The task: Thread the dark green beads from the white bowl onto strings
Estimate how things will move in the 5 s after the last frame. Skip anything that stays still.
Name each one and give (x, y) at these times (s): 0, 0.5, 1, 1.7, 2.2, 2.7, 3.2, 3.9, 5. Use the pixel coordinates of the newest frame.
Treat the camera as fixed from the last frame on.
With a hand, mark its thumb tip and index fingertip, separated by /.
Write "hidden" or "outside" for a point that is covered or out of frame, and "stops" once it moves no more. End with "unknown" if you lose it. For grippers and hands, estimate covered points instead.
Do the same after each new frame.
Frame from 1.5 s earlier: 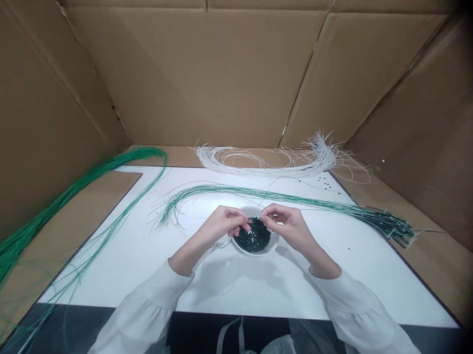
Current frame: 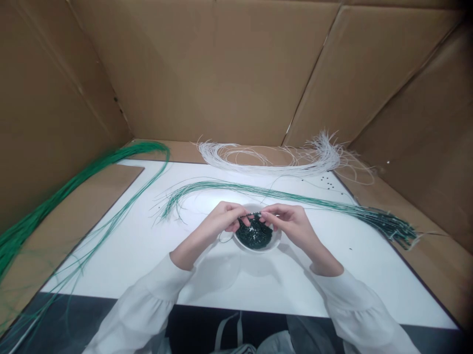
green and white string with dark green beads: (253, 214) (254, 214) (254, 215) (255, 214) (255, 215) (256, 214) (255, 214) (255, 214) (244, 220)
right hand: (262, 215)/(260, 216) (263, 214)/(261, 215) (263, 214)/(261, 215) (263, 214)/(262, 215) (264, 214)/(262, 215) (265, 213)/(263, 215) (265, 213)/(263, 216) (265, 214)/(263, 214) (253, 220)/(246, 221)

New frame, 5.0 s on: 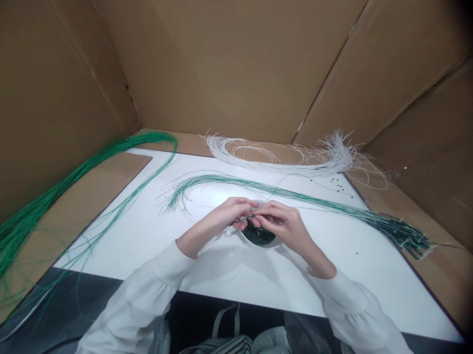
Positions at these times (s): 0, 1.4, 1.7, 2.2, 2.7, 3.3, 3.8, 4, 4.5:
green and white string with dark green beads: (250, 215) (263, 213) (263, 213) (260, 214) (251, 215) stops
left hand: (253, 214)/(262, 210) (255, 216)/(264, 214) (254, 217)/(264, 214) (256, 216)/(264, 213) (252, 215)/(265, 217) (248, 223)/(267, 215) (242, 225)/(267, 215) (246, 223)/(266, 217) (252, 219)/(266, 216)
right hand: (259, 216)/(252, 216) (269, 217)/(264, 209) (269, 217)/(264, 210) (264, 217)/(258, 209) (261, 217)/(255, 213) stops

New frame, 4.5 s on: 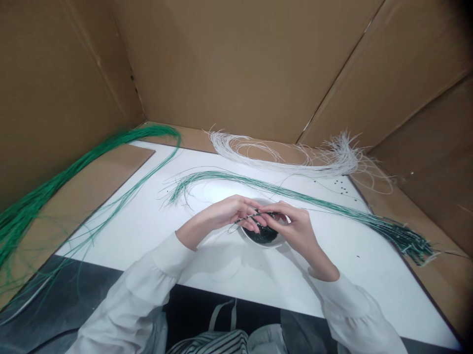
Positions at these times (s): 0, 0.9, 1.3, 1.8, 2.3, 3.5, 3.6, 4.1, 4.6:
green and white string with dark green beads: (253, 215) (266, 208) (268, 205) (271, 193) (264, 192) (318, 127) (336, 114) (323, 118) (258, 187)
left hand: (255, 217)/(268, 215) (259, 212)/(264, 213) (267, 210)/(269, 208) (271, 196)/(268, 202) (252, 190)/(254, 189) (250, 101)/(242, 111) (263, 79)/(253, 90) (198, 61)/(192, 68) (199, 141)/(198, 132)
right hand: (266, 215)/(260, 212) (273, 214)/(271, 197) (272, 207)/(267, 209) (273, 195)/(269, 198) (285, 191)/(282, 191) (375, 145)/(368, 148) (399, 139)/(393, 139) (410, 158)/(406, 158) (294, 177)/(290, 179)

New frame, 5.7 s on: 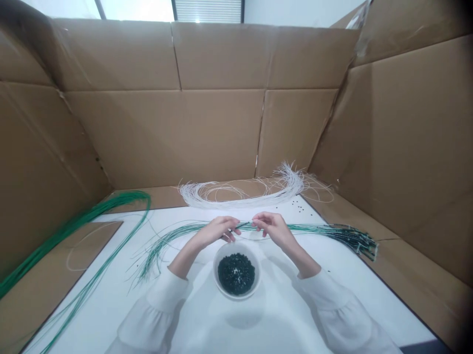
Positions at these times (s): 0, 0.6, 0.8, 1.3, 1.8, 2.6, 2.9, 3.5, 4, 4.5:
left hand: (240, 223)/(243, 226) (241, 230)/(241, 227) (244, 229)/(244, 228) (246, 229)/(245, 228) (249, 234)/(248, 226) (250, 235)/(252, 229) (249, 234)/(251, 232) (241, 228)/(243, 226) (241, 226)/(241, 224) (238, 225)/(238, 223)
right hand: (253, 221)/(253, 221) (254, 226)/(253, 225) (257, 228)/(255, 222) (259, 230)/(259, 231) (259, 229)/(258, 230) (257, 230)/(254, 231) (257, 231)/(252, 230) (261, 224)/(259, 226) (262, 223)/(261, 225) (264, 221)/(262, 223)

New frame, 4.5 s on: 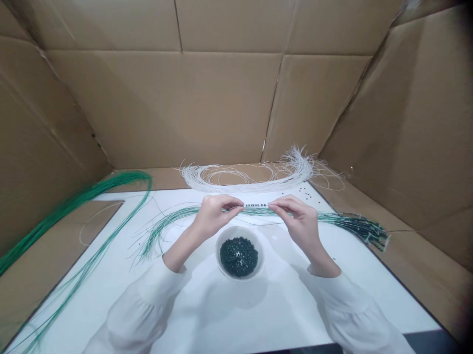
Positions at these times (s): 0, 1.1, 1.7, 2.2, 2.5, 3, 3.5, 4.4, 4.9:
left hand: (243, 209)/(243, 207) (251, 212)/(254, 214) (254, 217)/(256, 218) (252, 216)/(253, 221) (250, 214)/(251, 219) (251, 216)/(252, 220) (247, 214)/(248, 219) (240, 213)/(238, 217) (250, 217)/(249, 224)
right hand: (272, 206)/(270, 208) (262, 210)/(260, 213) (260, 212)/(258, 214) (258, 211)/(257, 215) (259, 209)/(252, 213) (258, 213)/(253, 217) (266, 204)/(264, 211) (264, 206)/(262, 212) (259, 209)/(257, 216)

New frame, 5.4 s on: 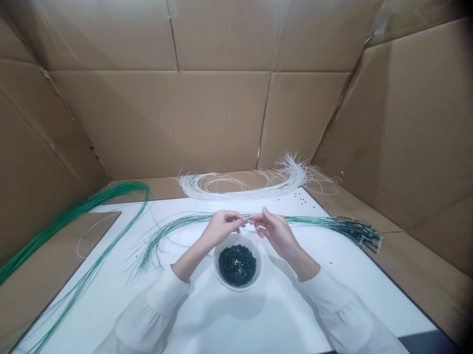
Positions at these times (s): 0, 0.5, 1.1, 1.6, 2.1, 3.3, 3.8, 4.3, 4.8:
green and white string with dark green beads: (248, 221) (249, 223) (248, 223) (247, 223) (246, 222) (238, 213) (227, 213) (234, 211) (261, 212)
left hand: (245, 221)/(248, 227) (249, 222)/(253, 227) (246, 225)/(254, 218) (247, 225)/(251, 218) (239, 222)/(243, 212) (218, 212)/(219, 216) (228, 211)/(227, 216) (211, 210)/(210, 215) (184, 206)/(184, 209)
right hand: (261, 209)/(251, 219) (251, 222)/(251, 223) (252, 222)/(254, 219) (251, 221)/(251, 225) (258, 213)/(258, 216) (264, 209)/(265, 208) (228, 215)/(221, 214) (259, 214)/(261, 223) (342, 217)/(347, 223)

